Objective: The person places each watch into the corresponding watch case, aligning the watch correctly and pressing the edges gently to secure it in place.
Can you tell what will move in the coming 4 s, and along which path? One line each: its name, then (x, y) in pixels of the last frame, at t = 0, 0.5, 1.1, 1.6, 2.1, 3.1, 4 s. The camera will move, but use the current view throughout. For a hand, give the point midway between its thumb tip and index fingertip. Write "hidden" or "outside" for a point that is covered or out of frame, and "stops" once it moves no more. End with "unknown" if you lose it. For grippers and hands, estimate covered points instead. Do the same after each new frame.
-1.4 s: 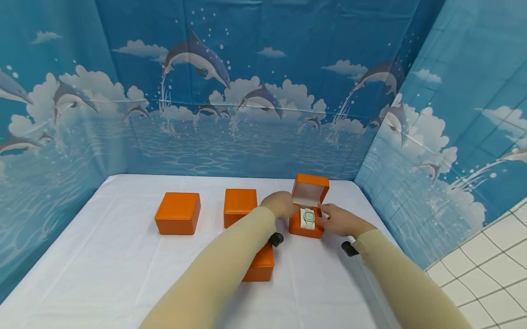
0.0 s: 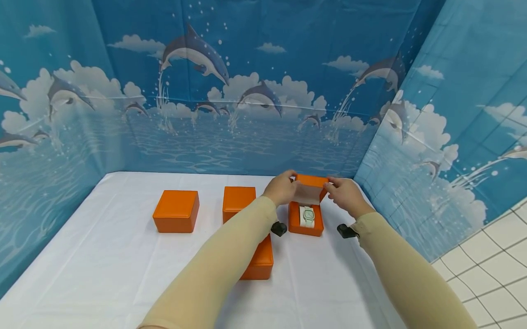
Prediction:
left hand: (307, 177) (307, 182) (309, 189) (309, 195) (308, 201) (306, 218) unknown
right hand: (333, 181) (332, 185) (331, 193) (332, 200) (332, 206) (332, 222) unknown

